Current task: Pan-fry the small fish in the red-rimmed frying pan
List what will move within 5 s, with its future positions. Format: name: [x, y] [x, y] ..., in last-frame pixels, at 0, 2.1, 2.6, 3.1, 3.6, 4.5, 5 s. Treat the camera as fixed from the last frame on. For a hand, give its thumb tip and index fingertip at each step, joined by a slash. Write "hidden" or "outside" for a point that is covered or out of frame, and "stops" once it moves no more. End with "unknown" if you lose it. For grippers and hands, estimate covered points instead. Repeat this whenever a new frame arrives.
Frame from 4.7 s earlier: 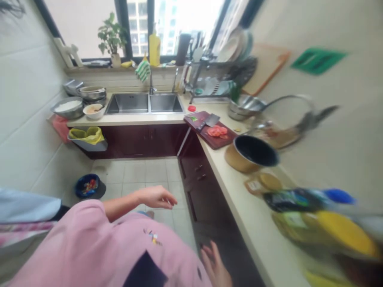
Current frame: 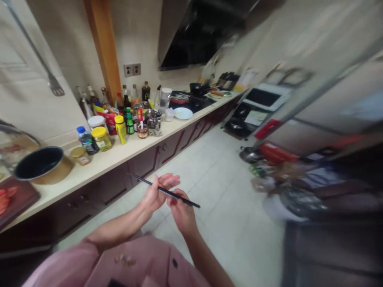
pair of black chopsticks: [167, 192] [239, 89] [229, 85] [218, 92] [209, 96] [201, 87] [199, 84]
black spatula with steel shaft: hidden [201, 96] [200, 95] [202, 83] [200, 84] stops
left hand: [158, 172]/[172, 176] [214, 98]/[209, 104] [206, 94]/[206, 97] [208, 89]/[209, 90] [209, 90]/[207, 93] stops
right hand: [176, 199]/[173, 194] [251, 85]/[249, 89] [239, 83]/[237, 85] [216, 91]/[214, 93] [208, 95]/[206, 98] [199, 87]/[201, 88] [197, 87]/[199, 87]

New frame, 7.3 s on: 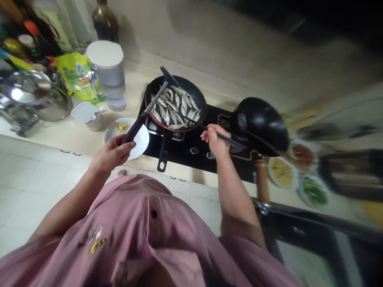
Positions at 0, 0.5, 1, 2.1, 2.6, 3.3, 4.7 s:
pair of black chopsticks: [212, 132] [220, 141] [229, 131] [200, 130] [198, 138] [199, 134] [213, 136]
right hand: [208, 127]/[203, 129] [211, 135]/[207, 137] [219, 123]/[215, 130] [196, 128]/[192, 128] [193, 133]/[190, 134] [193, 128]/[189, 126] [210, 129]/[207, 129]

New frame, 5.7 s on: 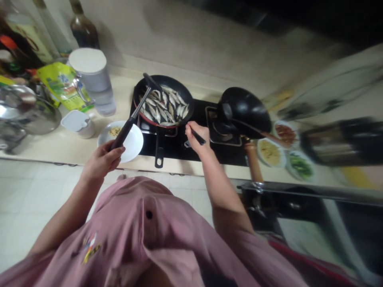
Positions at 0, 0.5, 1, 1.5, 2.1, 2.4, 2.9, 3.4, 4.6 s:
pair of black chopsticks: [191, 130] [193, 130] [187, 129] [201, 128] [197, 125] [198, 125] [192, 121] [199, 125] [200, 124]
right hand: [187, 126]/[184, 128] [188, 125]/[185, 125] [183, 126]/[180, 129] [196, 122]/[193, 122] [192, 120]/[190, 123] [193, 119]/[190, 121] [187, 117]/[185, 119] [192, 119]/[189, 122] [194, 118]/[191, 119]

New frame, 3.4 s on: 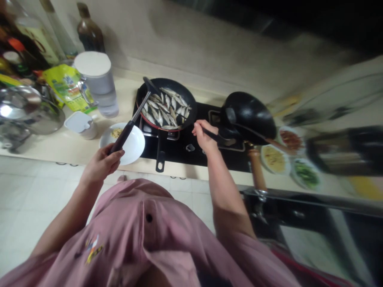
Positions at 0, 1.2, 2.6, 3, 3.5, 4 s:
pair of black chopsticks: [202, 129] [202, 128] [209, 145] [226, 156] [216, 162] [219, 162]
black spatula with steel shaft: [140, 109] [140, 110] [189, 116] [204, 123] [199, 136] [204, 134]
left hand: [126, 152]/[120, 152] [127, 151]/[121, 151] [203, 161]/[195, 156] [215, 176]/[210, 168] [162, 184]/[161, 182] [162, 182]/[160, 181]
right hand: [194, 123]/[191, 126] [196, 122]/[194, 123] [192, 144]/[203, 143] [208, 152]/[219, 152] [208, 162]/[213, 165] [215, 156]/[216, 160]

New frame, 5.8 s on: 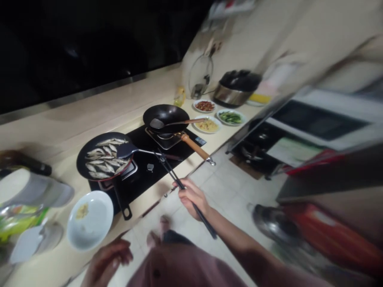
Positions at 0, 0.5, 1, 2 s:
pair of black chopsticks: [186, 195] [262, 173] [271, 136] [281, 95]
right hand: [181, 198]/[177, 200] [272, 206]/[265, 203] unknown

